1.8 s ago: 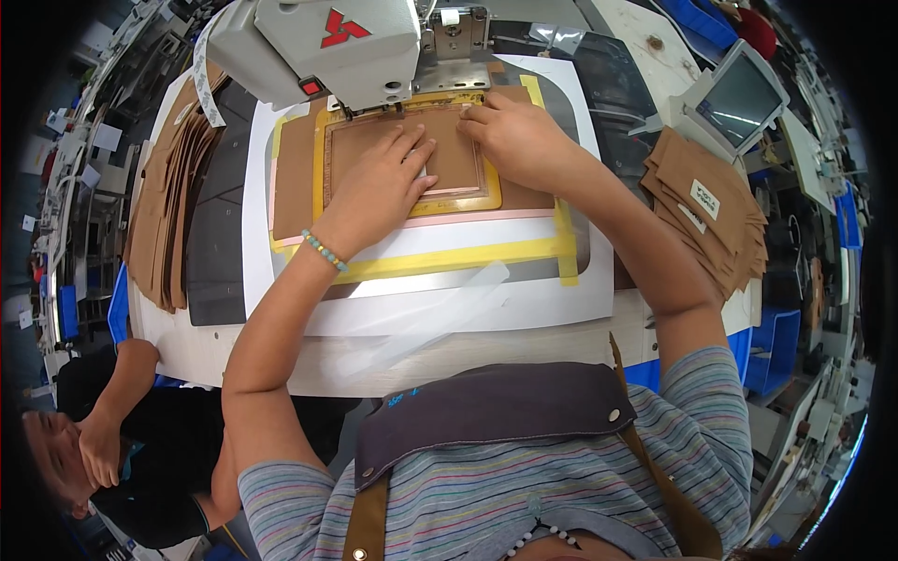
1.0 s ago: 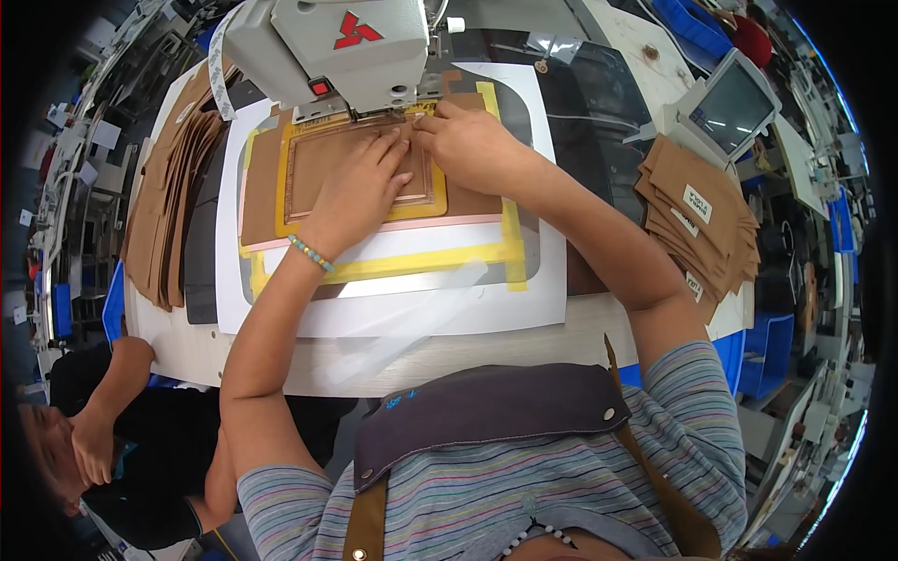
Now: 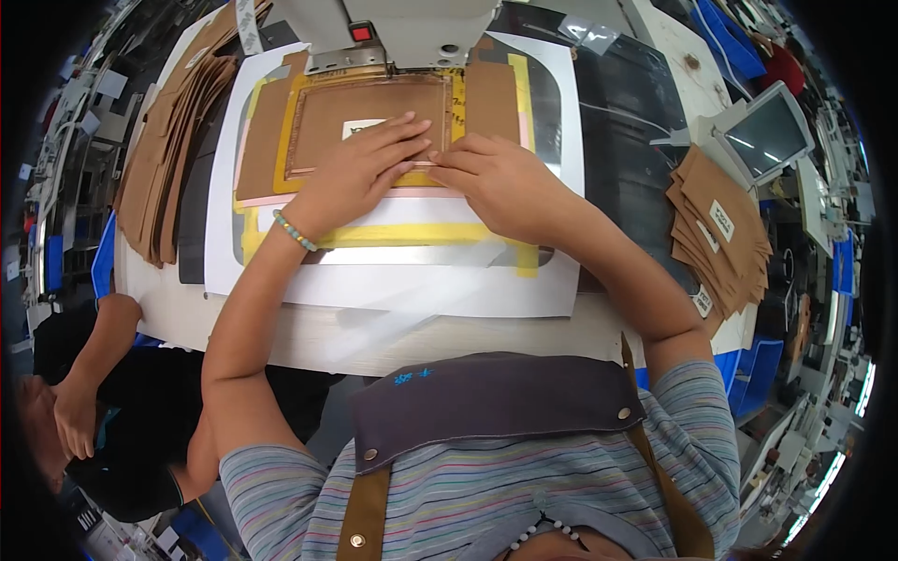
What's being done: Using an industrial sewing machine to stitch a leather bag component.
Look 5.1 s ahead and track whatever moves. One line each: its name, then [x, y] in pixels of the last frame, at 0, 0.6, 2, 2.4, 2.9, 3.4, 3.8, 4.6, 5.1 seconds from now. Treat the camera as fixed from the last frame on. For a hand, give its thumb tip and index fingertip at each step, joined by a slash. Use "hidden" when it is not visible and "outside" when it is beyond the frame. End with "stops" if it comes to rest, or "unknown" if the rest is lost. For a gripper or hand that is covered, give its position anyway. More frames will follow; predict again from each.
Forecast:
brown bag panel with white label: [373, 126] [360, 116] [405, 69] [421, 68] [407, 75] [477, 71] [526, 73] [407, 137] [328, 173]
left hand: [404, 165]/[426, 140] [404, 176]/[428, 148] [399, 95]/[412, 84] [306, 78]/[318, 62] [261, 127]/[269, 91] [326, 119]/[333, 78] [389, 103]/[382, 81] [273, 206]/[268, 196] [366, 179]/[382, 138]
right hand: [467, 191]/[435, 172] [466, 190]/[439, 172] [467, 126]/[456, 107] [456, 130]/[451, 117] [510, 139]/[505, 130] [583, 144]/[571, 131] [625, 136]/[617, 133] [609, 150]/[609, 148] [429, 244]/[397, 188]

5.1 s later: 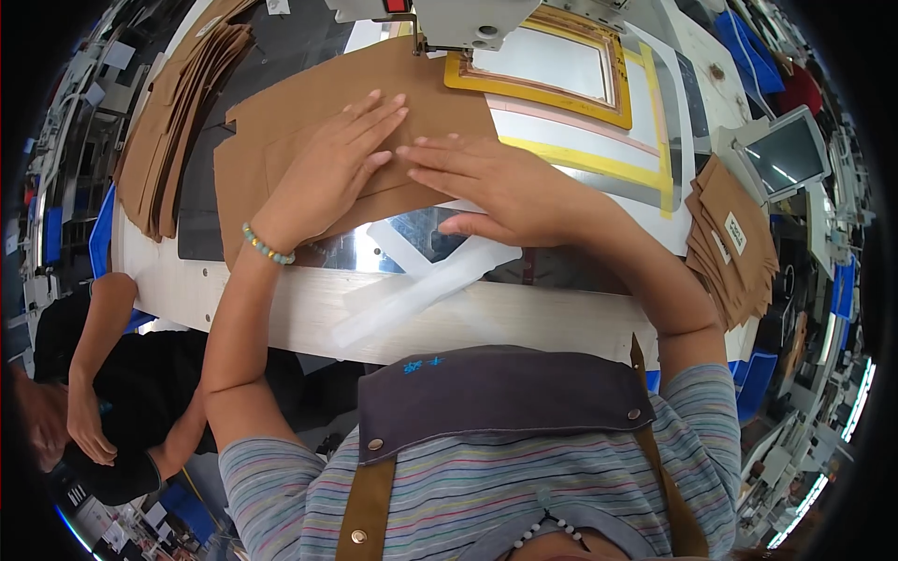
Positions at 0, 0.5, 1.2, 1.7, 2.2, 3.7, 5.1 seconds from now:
brown bag panel with white label: [351, 147] [353, 143] [339, 149] [336, 150] [297, 186] [188, 227] [188, 227]
translucent white strip: [403, 252] [403, 252] [403, 252] [403, 252] [403, 252] [508, 186] [635, 155]
long translucent white strip: [428, 288] [428, 288] [428, 288] [428, 288] [428, 288] [444, 255] [578, 179]
left hand: [382, 158]/[401, 116] [330, 138]/[319, 93] [224, 152]/[235, 143] [218, 161]/[223, 133] [194, 174]/[207, 145] [503, 204]/[487, 182] [520, 189]/[533, 176]
right hand: [445, 230]/[415, 169] [443, 252]/[420, 184] [456, 232]/[431, 186] [458, 230]/[429, 187] [475, 280]/[417, 227] [648, 299]/[629, 238] [672, 174]/[672, 170]

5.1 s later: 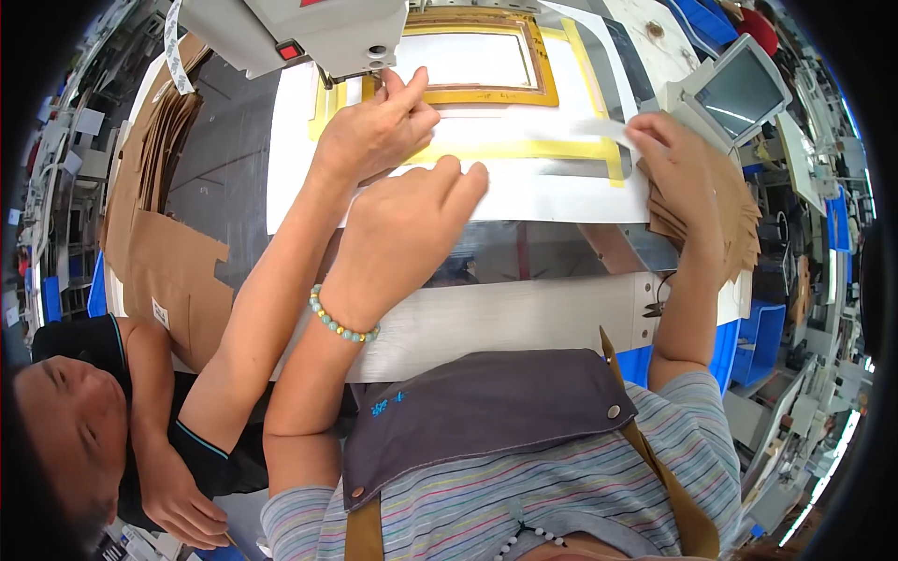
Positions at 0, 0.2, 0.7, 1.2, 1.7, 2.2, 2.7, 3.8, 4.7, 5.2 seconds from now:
translucent white strip: [575, 133] [583, 149] [562, 193] [558, 200] [558, 199] [558, 199] [561, 200] [596, 178] [510, 87] [401, 70]
long translucent white strip: [519, 171] [499, 170] [449, 175] stops
left hand: [459, 195]/[467, 180] [506, 220]/[514, 177] [559, 218]/[572, 194] [548, 226]/[558, 211] [548, 222]/[550, 209] [549, 222]/[550, 211] [549, 224]/[547, 211] [561, 196]/[552, 169] [440, 149]/[443, 124] [450, 159]/[455, 134]
right hand: [622, 144]/[623, 140] [633, 151]/[631, 150] [579, 201]/[578, 190] [578, 211]/[580, 202] [578, 216]/[578, 206] [582, 214]/[581, 204] [583, 212]/[582, 203] [641, 143]/[628, 134] [506, 94]/[497, 88] [406, 83]/[402, 81]

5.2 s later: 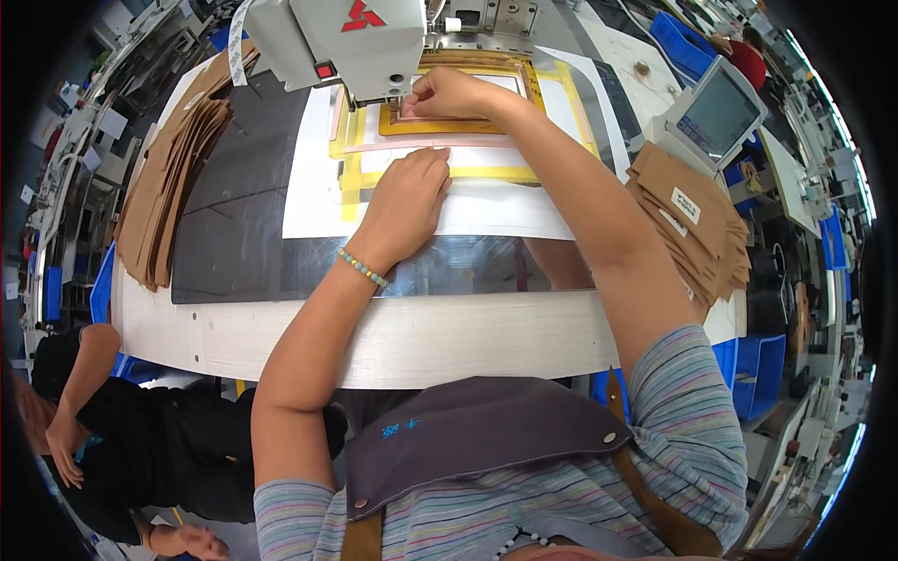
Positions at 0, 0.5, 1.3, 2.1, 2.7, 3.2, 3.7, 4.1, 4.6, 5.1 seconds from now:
translucent white strip: [407, 107] [416, 99] [413, 106] [412, 108] [471, 116] [435, 182] [382, 102] [400, 104] [413, 112] [414, 142]
long translucent white strip: [484, 191] [484, 191] [484, 191] [484, 191] [484, 191] [483, 192] [457, 211] [468, 206] [469, 202] [465, 198]
left hand: [445, 183]/[450, 161] [448, 186]/[450, 169] [448, 188]/[448, 169] [449, 187]/[449, 172] [441, 182]/[443, 170] [459, 189]/[452, 193] [417, 210]/[409, 214] [423, 211]/[416, 214] stops
right hand: [410, 117]/[407, 117] [417, 100]/[413, 94] [407, 111]/[406, 105] [419, 111]/[423, 107] [464, 124]/[467, 121] [471, 152]/[453, 137] [385, 102]/[380, 106] [408, 107]/[402, 110] [417, 118]/[421, 111] [417, 142]/[420, 137]

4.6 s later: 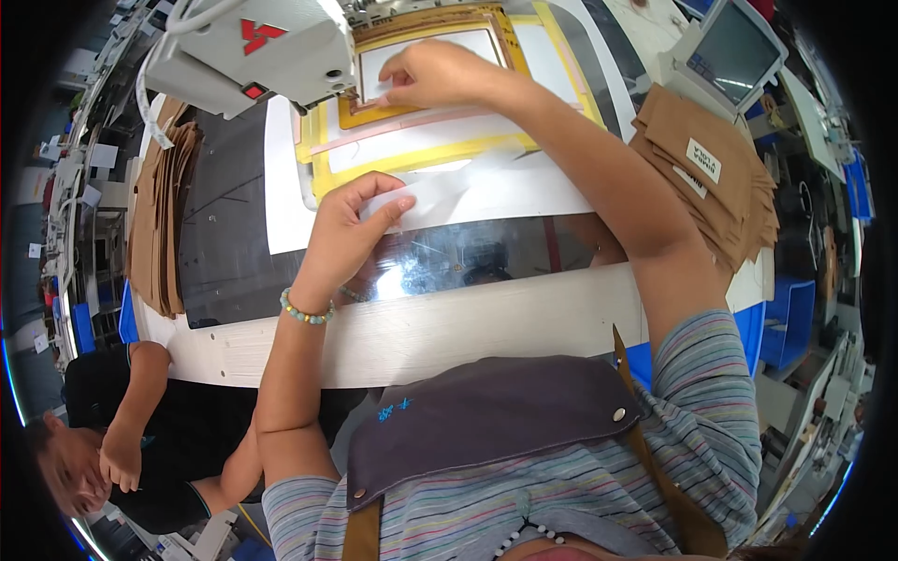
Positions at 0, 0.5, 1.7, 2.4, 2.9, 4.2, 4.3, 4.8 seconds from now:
translucent white strip: [379, 90] [384, 124] [450, 131] [459, 114] [456, 121] [483, 57] [467, 50] [384, 98]
long translucent white strip: [449, 185] [447, 183] [468, 171] [466, 178] stops
left hand: [409, 199]/[406, 198] [403, 197]/[402, 200] [459, 141]/[449, 139] [442, 131]/[441, 130] [450, 136]/[438, 142] [356, 162]/[357, 143] [355, 162]/[351, 137] [390, 167]/[361, 125]
right hand: [384, 96]/[389, 86] [386, 125]/[390, 117] [471, 138]/[459, 119] [483, 99]/[487, 103] [473, 131]/[468, 123] [492, 55]/[492, 58] [473, 46]/[473, 46] [394, 97]/[393, 95]

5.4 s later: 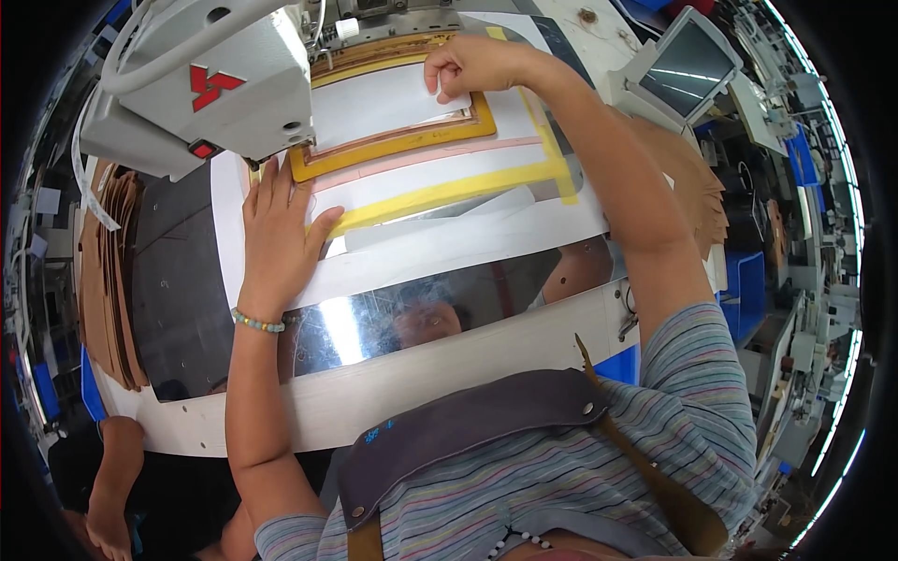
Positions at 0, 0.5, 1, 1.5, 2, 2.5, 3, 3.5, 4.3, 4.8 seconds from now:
brown bag panel with white label: [99, 220] [99, 220] [99, 220] [99, 220] [99, 220] [99, 220] [99, 220] [99, 220] [99, 220] [95, 194]
translucent white strip: [449, 101] [449, 109] [447, 75] [407, 90] [372, 107] [409, 104] hidden hidden hidden hidden
left hand: [336, 209]/[307, 164] [332, 206]/[305, 166] [336, 206]/[307, 163] [368, 186]/[335, 160] [371, 180]/[341, 148] [331, 196]/[282, 157] [97, 228]/[96, 227] [110, 211]/[110, 213] [110, 254]/[110, 243] [77, 233]/[78, 232]
right hand: [445, 98]/[438, 92] [459, 113]/[447, 104] [461, 70]/[462, 74] [477, 94]/[477, 99] [391, 100]/[372, 105] [415, 111]/[390, 97] [437, 130]/[419, 128] stops

